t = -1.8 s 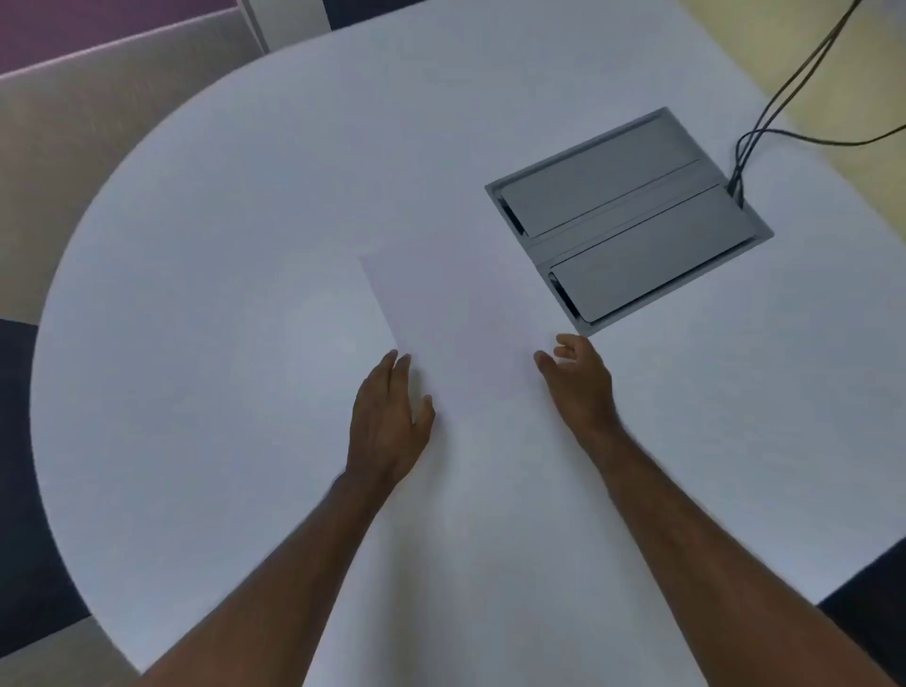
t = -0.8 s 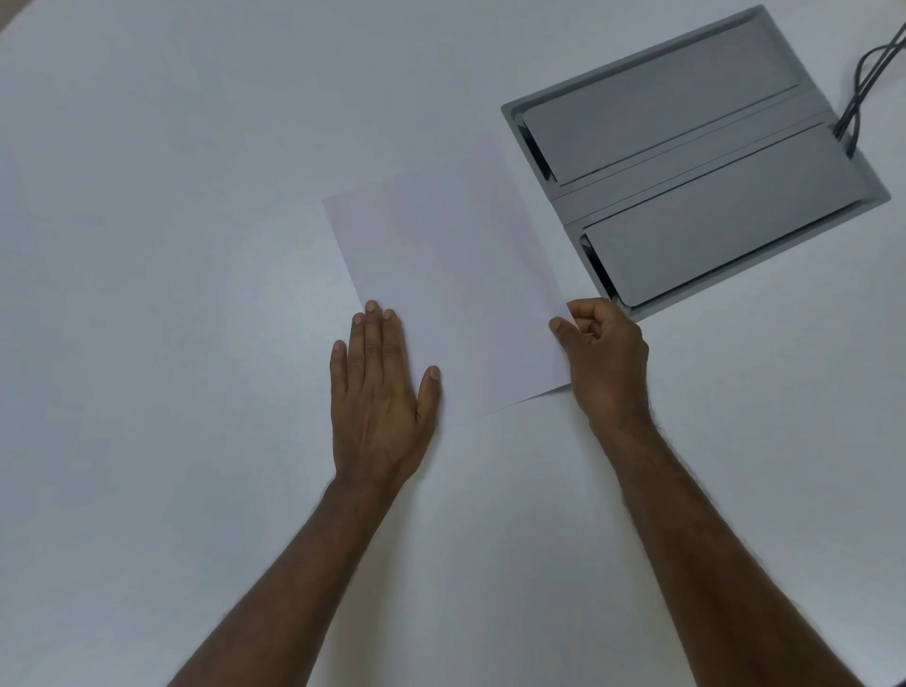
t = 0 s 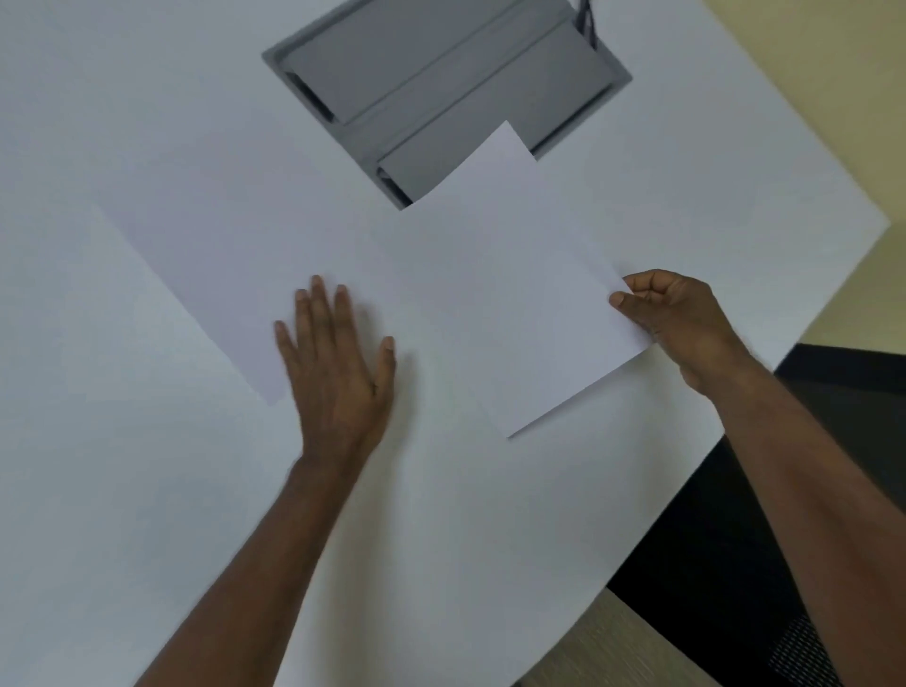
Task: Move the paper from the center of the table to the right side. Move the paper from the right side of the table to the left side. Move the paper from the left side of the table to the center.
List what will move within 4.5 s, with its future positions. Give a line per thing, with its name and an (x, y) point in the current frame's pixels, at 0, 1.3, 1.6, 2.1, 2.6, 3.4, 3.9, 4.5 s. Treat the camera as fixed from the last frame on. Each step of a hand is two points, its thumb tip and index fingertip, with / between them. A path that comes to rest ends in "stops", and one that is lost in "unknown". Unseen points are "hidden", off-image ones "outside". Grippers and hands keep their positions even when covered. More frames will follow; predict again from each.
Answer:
white paper sheet: (512, 276) (590, 348) (589, 349) (584, 329) stops
white paper sheet: (241, 252) (241, 252) (241, 252) (241, 252) (241, 252) (241, 252) (275, 244) (214, 280)
left hand: (380, 337)/(330, 290) (533, 370)/(502, 310) (533, 371)/(504, 309) (534, 368)/(506, 309) (530, 363)/(502, 302) (272, 323)/(207, 292) (246, 319)/(171, 290) (66, 347)/(96, 346)
right hand: (612, 300)/(614, 294) (637, 373)/(680, 352) (642, 374)/(685, 352) (646, 372)/(688, 351) (651, 362)/(695, 342) (354, 278)/(378, 239) (370, 249)/(379, 233) (309, 370)/(311, 348)

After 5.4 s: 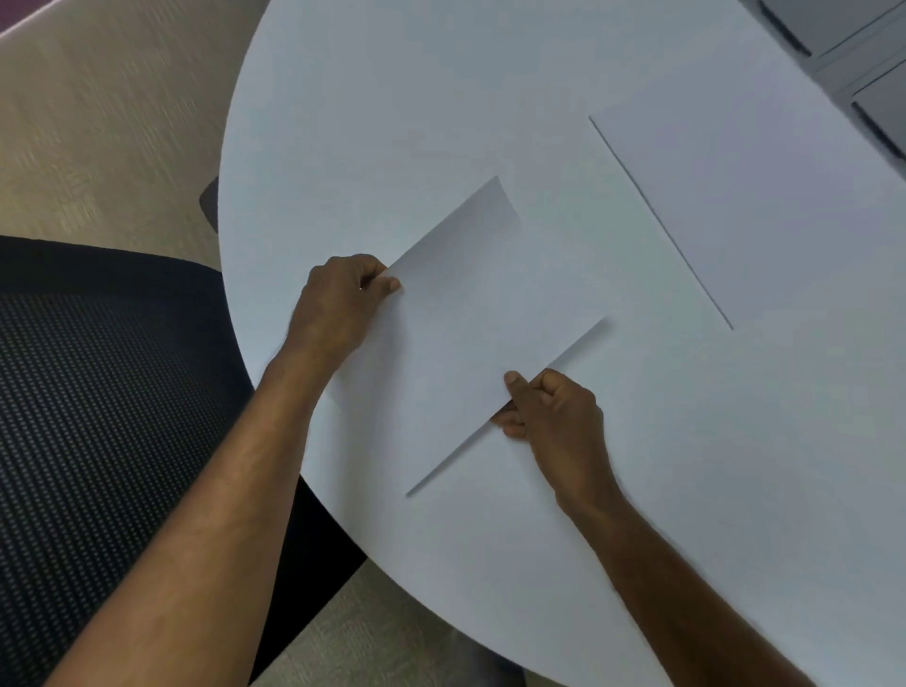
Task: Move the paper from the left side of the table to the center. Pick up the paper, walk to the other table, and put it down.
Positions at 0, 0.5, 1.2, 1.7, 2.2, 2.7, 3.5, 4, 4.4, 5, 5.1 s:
white paper sheet: (453, 333) (437, 328) (426, 321) (437, 327) stops
white paper sheet: (750, 184) (750, 184) (750, 184) (750, 184) (750, 184) (750, 184) (694, 194) (657, 333) (495, 525) outside outside
left hand: (390, 279)/(387, 297) (375, 279)/(373, 279) (399, 368)/(356, 334) (400, 365)/(353, 329) (597, 306)/(551, 264) (742, 245)/(688, 204) (730, 242)/(662, 211) (644, 431)/(655, 434) outside unknown
right hand: (510, 373)/(517, 412) (493, 380)/(540, 336) (486, 378)/(545, 327) (493, 374)/(551, 320) (731, 304)/(764, 265) (827, 209)/(884, 166) (893, 207)/(887, 193) outside outside unknown

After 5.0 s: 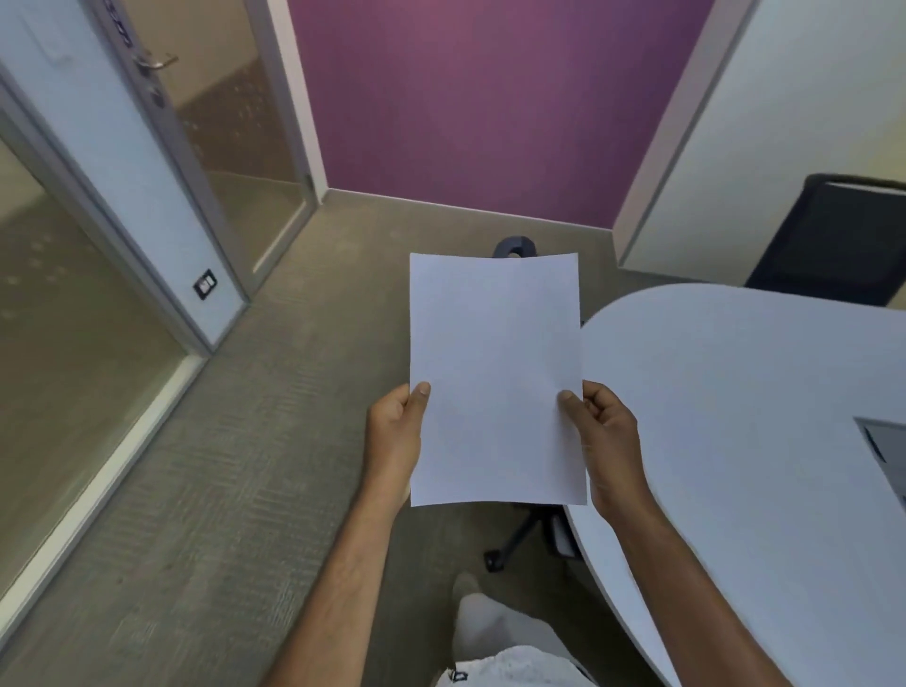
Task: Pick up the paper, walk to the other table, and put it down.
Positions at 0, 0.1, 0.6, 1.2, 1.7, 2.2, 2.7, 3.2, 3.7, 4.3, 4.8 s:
white paper sheet: (497, 380) (475, 355) (424, 214) (461, 138) (534, 117) (647, 116) (749, 140) (859, 185) outside (889, 324) (876, 337)
left hand: (425, 385)/(439, 406) (402, 356)/(415, 380) (371, 201)/(373, 217) (428, 130)/(433, 135) (518, 104)/(515, 116) (633, 112)/(630, 119) (743, 137)/(732, 147) (863, 179)/(844, 186) outside outside outside
right hand: (565, 396)/(558, 392) (538, 362)/(532, 358) (473, 222)/(471, 218) (490, 144)/(489, 147) (558, 130)/(558, 134) (664, 131)/(665, 139) (753, 159)/(754, 168) (838, 211)/(835, 216) (874, 280)/(878, 286) (835, 324)/(836, 335) (831, 323)/(839, 346)

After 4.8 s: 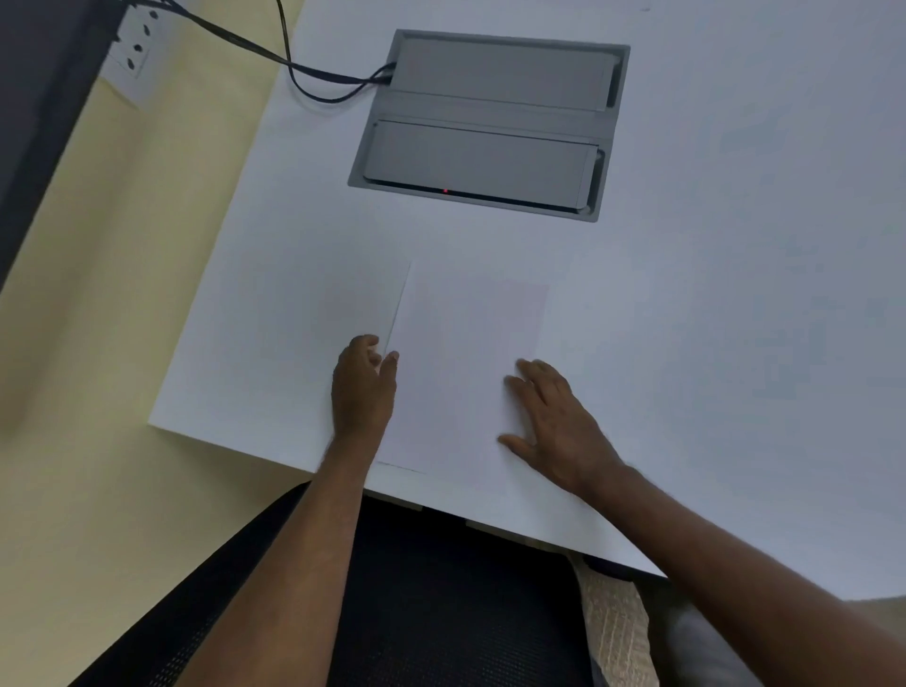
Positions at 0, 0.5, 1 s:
left hand: (391, 354)/(379, 347) (417, 380)/(401, 347) (417, 380)/(398, 343)

